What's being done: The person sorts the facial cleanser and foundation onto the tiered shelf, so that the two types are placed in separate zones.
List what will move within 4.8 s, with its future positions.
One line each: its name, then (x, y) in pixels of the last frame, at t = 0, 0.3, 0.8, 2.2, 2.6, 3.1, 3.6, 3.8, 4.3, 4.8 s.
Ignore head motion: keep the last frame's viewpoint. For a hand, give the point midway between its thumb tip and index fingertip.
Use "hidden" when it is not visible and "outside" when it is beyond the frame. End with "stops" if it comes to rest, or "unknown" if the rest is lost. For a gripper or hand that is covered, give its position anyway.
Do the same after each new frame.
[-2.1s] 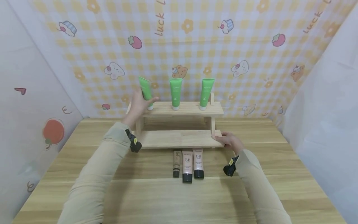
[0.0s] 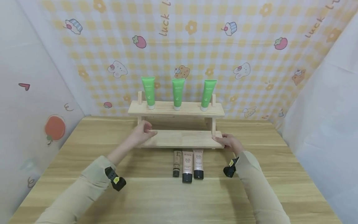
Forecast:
small brown foundation tube: (177, 164) (177, 164) (177, 164) (178, 163) (177, 163) (176, 165) (182, 159) (186, 153) (194, 143) (199, 130)
left hand: (151, 130) (158, 140) (168, 153) (176, 167) (176, 166) (174, 169) (179, 163) (184, 158) (193, 146) (198, 132)

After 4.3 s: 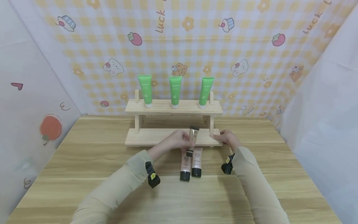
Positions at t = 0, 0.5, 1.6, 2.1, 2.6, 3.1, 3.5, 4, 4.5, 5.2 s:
small brown foundation tube: (192, 141) (197, 129) (202, 125) stops
left hand: (191, 144) (196, 130) (201, 125) (202, 125) (202, 127) (195, 132) (186, 150) (182, 161) (186, 167) (185, 169)

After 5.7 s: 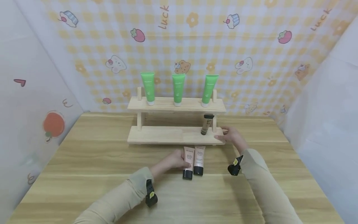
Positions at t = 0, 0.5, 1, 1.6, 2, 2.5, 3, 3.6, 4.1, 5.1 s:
pink BB cream tube: (189, 163) (186, 162) (184, 156) (180, 147) (179, 139) (179, 130) (180, 125) stops
left hand: (187, 168) (183, 166) (182, 157) (178, 148) (176, 141) (177, 132) (178, 126) (177, 126) (172, 129) (183, 146)

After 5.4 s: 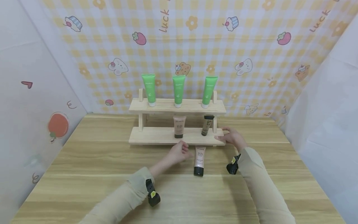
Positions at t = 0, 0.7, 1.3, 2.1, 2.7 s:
pink BB cream tube: (200, 161) (200, 161) (200, 162) (199, 162) (188, 155)
left hand: (189, 152) (196, 157) (198, 165) (196, 167) (185, 158)

